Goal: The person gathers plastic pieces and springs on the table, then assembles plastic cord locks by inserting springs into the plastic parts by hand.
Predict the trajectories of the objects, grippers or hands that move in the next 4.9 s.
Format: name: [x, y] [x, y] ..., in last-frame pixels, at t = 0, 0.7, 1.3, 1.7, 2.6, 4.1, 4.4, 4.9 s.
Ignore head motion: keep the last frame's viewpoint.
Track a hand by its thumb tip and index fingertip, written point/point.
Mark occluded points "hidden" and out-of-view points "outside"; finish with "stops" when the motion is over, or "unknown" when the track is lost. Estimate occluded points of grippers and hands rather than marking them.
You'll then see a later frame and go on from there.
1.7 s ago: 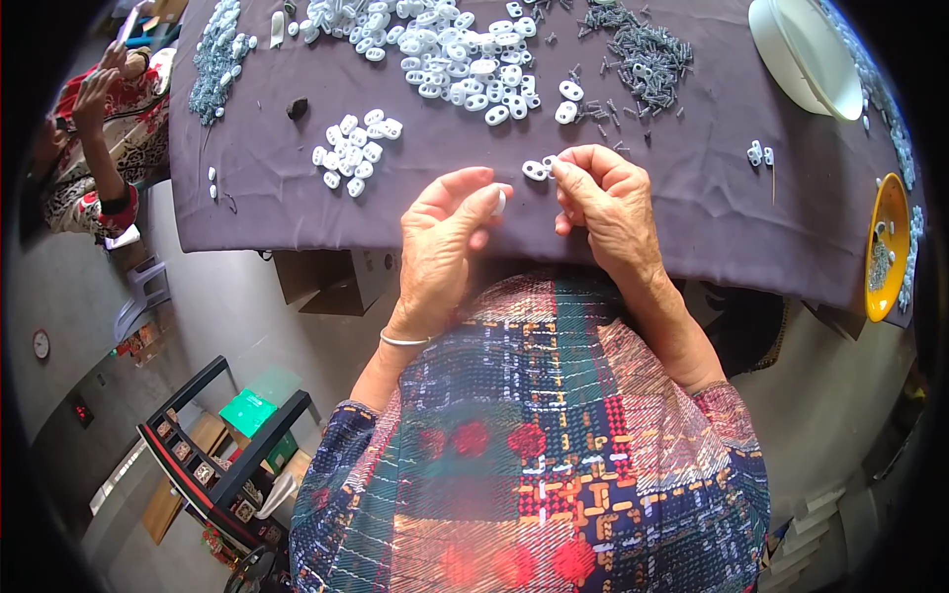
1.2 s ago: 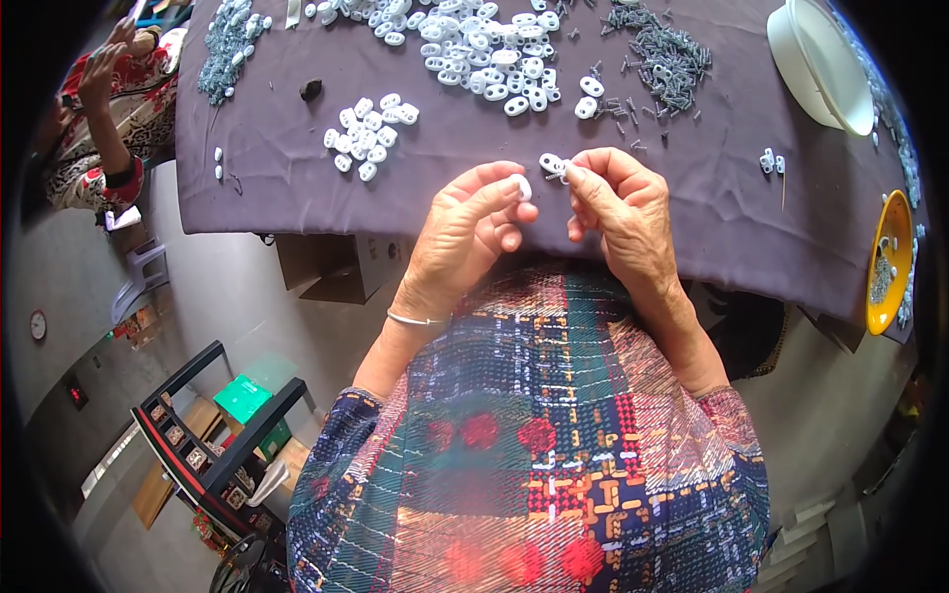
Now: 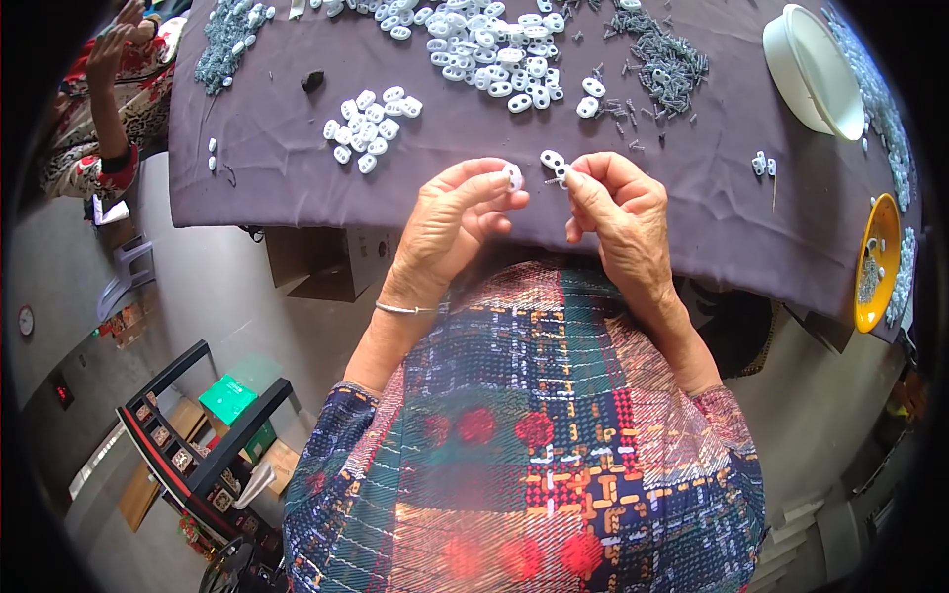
white oval cord lock housing: [513, 178] [527, 178] [535, 184] [537, 188] [536, 194] stops
small white cord lock plunger: [564, 175] [569, 174] [568, 175] [562, 179] [555, 183] [545, 194] stops
left hand: [495, 175]/[502, 166] [506, 176]/[515, 165] [528, 192]/[526, 164] [525, 187]/[526, 171] [523, 191]/[524, 175] [518, 196]/[524, 193] [520, 198]/[526, 193] [525, 199]/[532, 194]
right hand: [566, 175]/[564, 177] [573, 171]/[570, 176] [573, 175]/[568, 176] [566, 177]/[564, 177] [562, 181]/[562, 186] [549, 191]/[552, 196] stops

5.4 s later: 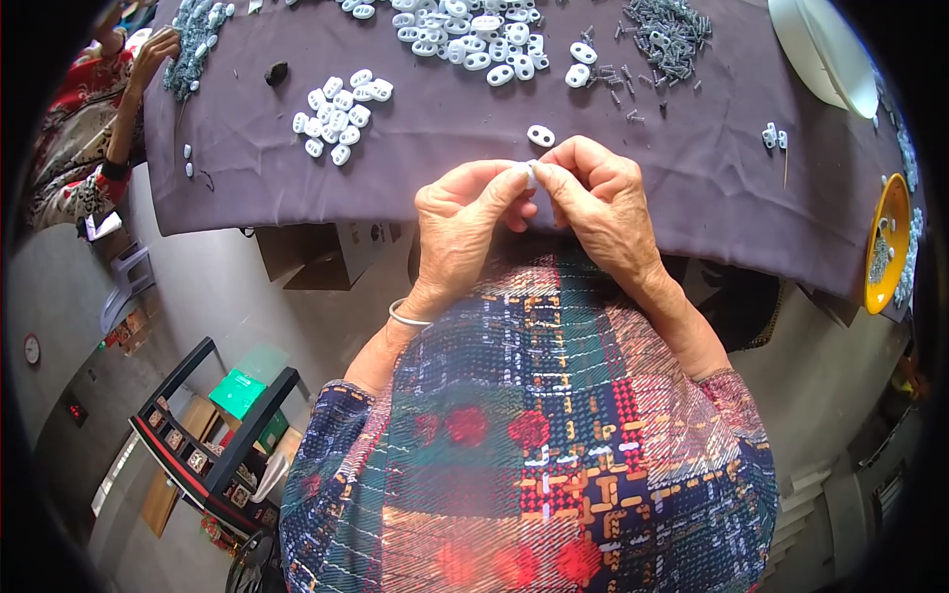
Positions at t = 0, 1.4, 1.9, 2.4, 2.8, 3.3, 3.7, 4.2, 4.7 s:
white oval cord lock housing: [528, 175] [527, 163] [521, 157] [522, 156] [520, 163] [522, 165] [521, 168] [515, 159] [514, 188]
left hand: [519, 174]/[525, 169] [514, 157]/[525, 163] [503, 152]/[518, 154] [498, 151]/[514, 152] [502, 156]/[514, 160] [505, 159]/[514, 160] [513, 168]/[517, 163] [494, 155]/[510, 159] [493, 179]/[502, 187]
right hand: [539, 165]/[542, 175] [535, 176]/[536, 159] [526, 172]/[532, 154] [526, 166]/[531, 135] [524, 175]/[528, 155] [527, 177]/[527, 158] [526, 179]/[529, 165] [519, 174]/[523, 146] [514, 199]/[518, 178]

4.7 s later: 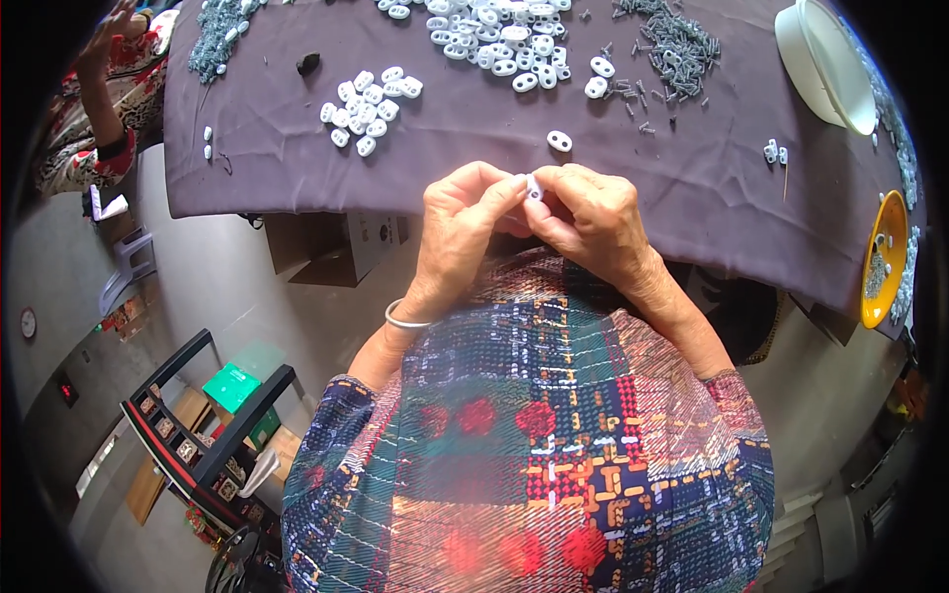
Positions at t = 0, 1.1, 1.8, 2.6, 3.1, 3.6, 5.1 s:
white oval cord lock housing: [534, 187] [481, 177] [408, 104] stops
small white cord lock plunger: hidden hidden hidden [572, 109] [570, 122] [542, 174] [653, 114]
left hand: [513, 179]/[521, 187] [476, 171]/[475, 183] [561, 136]/[555, 119] [540, 107]/[541, 86] [554, 135]/[555, 123] [524, 144]/[543, 171] [595, 115]/[592, 96]
right hand: [532, 199]/[536, 180] [530, 188]/[535, 164] [595, 91]/[595, 74] [580, 119]/[579, 96] [583, 125]/[578, 114] [562, 179]/[557, 164] [661, 120]/[654, 112]

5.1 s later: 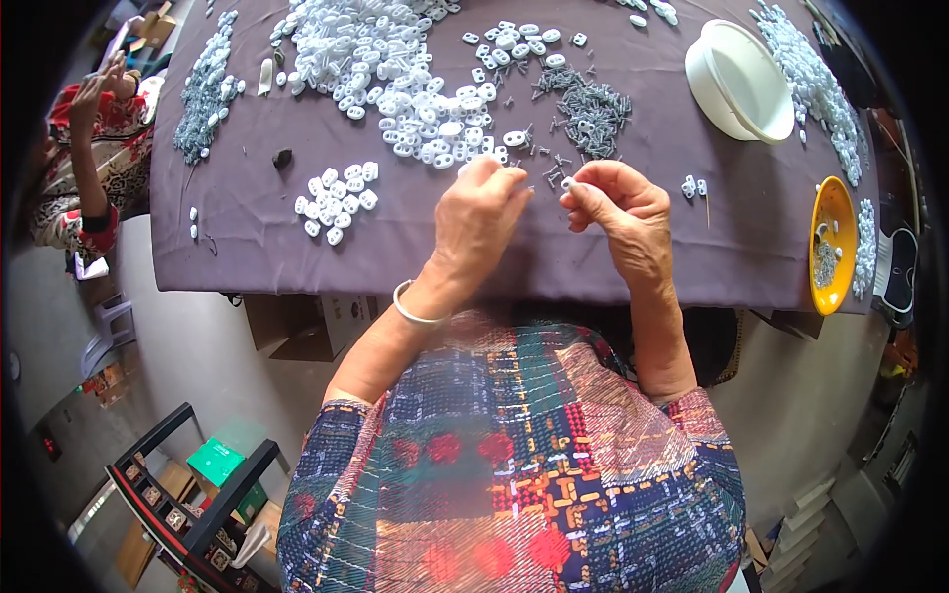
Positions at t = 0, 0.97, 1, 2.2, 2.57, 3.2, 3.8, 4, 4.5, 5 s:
small white cord lock plunger: [568, 184] [500, 252] [499, 254] [492, 265] [490, 273] [488, 270] [492, 255] [492, 252] [487, 244] [491, 238]
left hand: [524, 191]/[519, 175] [489, 267]/[480, 236] [488, 269]/[479, 238] [484, 277]/[473, 247] [479, 284]/[469, 254] [475, 280]/[465, 248] [465, 250]/[471, 238] [473, 263]/[480, 258] [475, 254]/[479, 250] [482, 244]/[487, 245]
right hand: [575, 188]/[570, 181] [511, 255]/[505, 249] [510, 256]/[504, 250] [502, 267]/[499, 264] [498, 274]/[500, 274] [497, 269]/[498, 279] [499, 255]/[500, 265] [497, 251]/[498, 261] [491, 247]/[493, 255] [493, 237]/[494, 247]

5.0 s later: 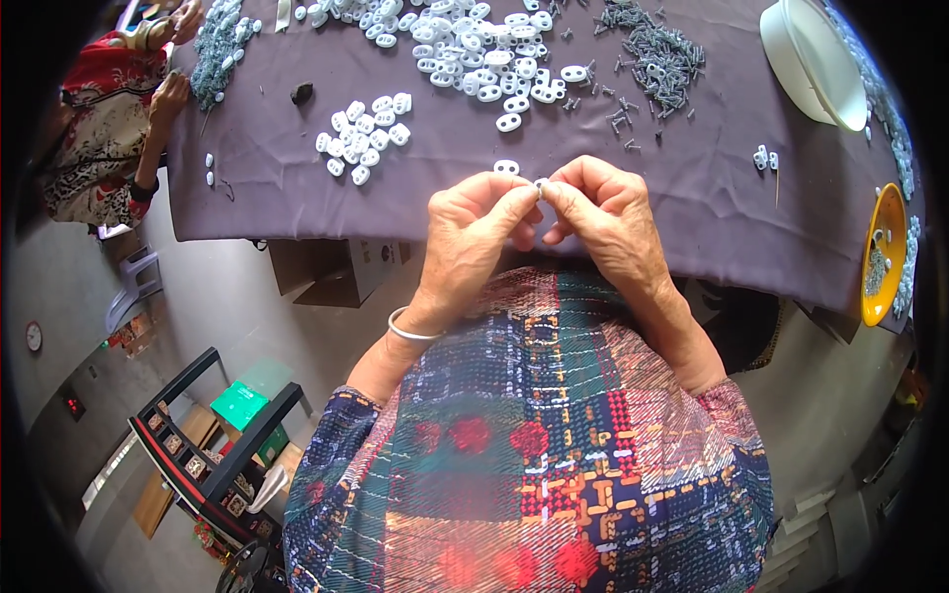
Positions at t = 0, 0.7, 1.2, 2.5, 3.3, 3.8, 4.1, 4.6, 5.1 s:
white oval cord lock housing: [506, 168] [506, 168] [506, 168] hidden [507, 211] [515, 214] [523, 217] [523, 208] [520, 208]
small white cord lock plunger: [541, 187] [539, 184] [540, 191] [570, 177] [568, 186] [525, 200] [526, 195] [539, 183] [544, 187]
small metal spring: hidden [533, 193] [530, 197] [558, 181] [555, 188] [544, 187] [538, 187] [526, 186] [530, 191]
left hand: [531, 193]/[537, 195] [531, 198]/[535, 186] [513, 193]/[508, 180] [501, 187]/[493, 177] [506, 220]/[501, 209] [524, 216]/[520, 208] [527, 219]/[526, 212] [505, 201]/[524, 199] [505, 204]/[515, 192]
right hand: [544, 186]/[544, 198] [546, 180]/[547, 190] [546, 190]/[546, 199] [573, 175]/[570, 182] [571, 185]/[570, 192] [529, 205]/[527, 200] [539, 197]/[534, 192] [549, 187]/[540, 184] [551, 191]/[546, 192]

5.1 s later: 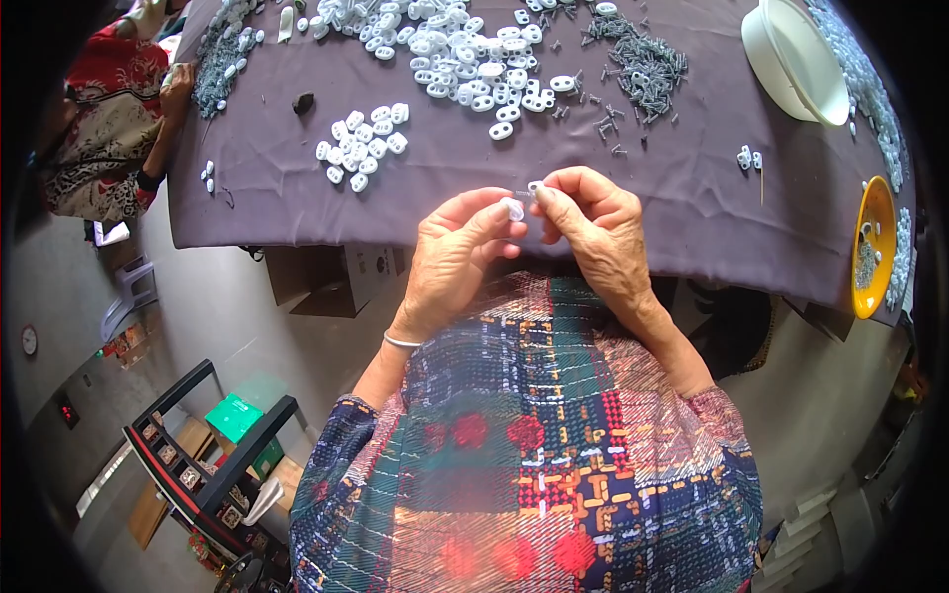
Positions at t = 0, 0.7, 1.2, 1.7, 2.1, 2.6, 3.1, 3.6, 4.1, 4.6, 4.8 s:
small white cord lock plunger: [535, 188] [530, 206] [526, 208] [524, 211] [525, 210] [524, 212] [524, 214] [523, 208] hidden hidden hidden
left hand: [498, 206]/[507, 195] [499, 213]/[505, 194] [497, 215]/[502, 203] [498, 216]/[506, 214] [503, 216]/[512, 214] [504, 218]/[510, 219] [506, 217]/[511, 219] [509, 215]/[515, 216] [510, 201]/[510, 205] [508, 197]/[517, 203] [509, 201]/[519, 208]
right hand: [542, 192]/[537, 193] [534, 210]/[539, 209] [533, 210]/[535, 213] [530, 213]/[531, 216] [530, 211]/[528, 216] [530, 213]/[532, 219] [530, 212]/[530, 222] [526, 207]/[527, 215] [525, 191]/[522, 198] [526, 211]/[537, 197] [528, 214]/[537, 206]

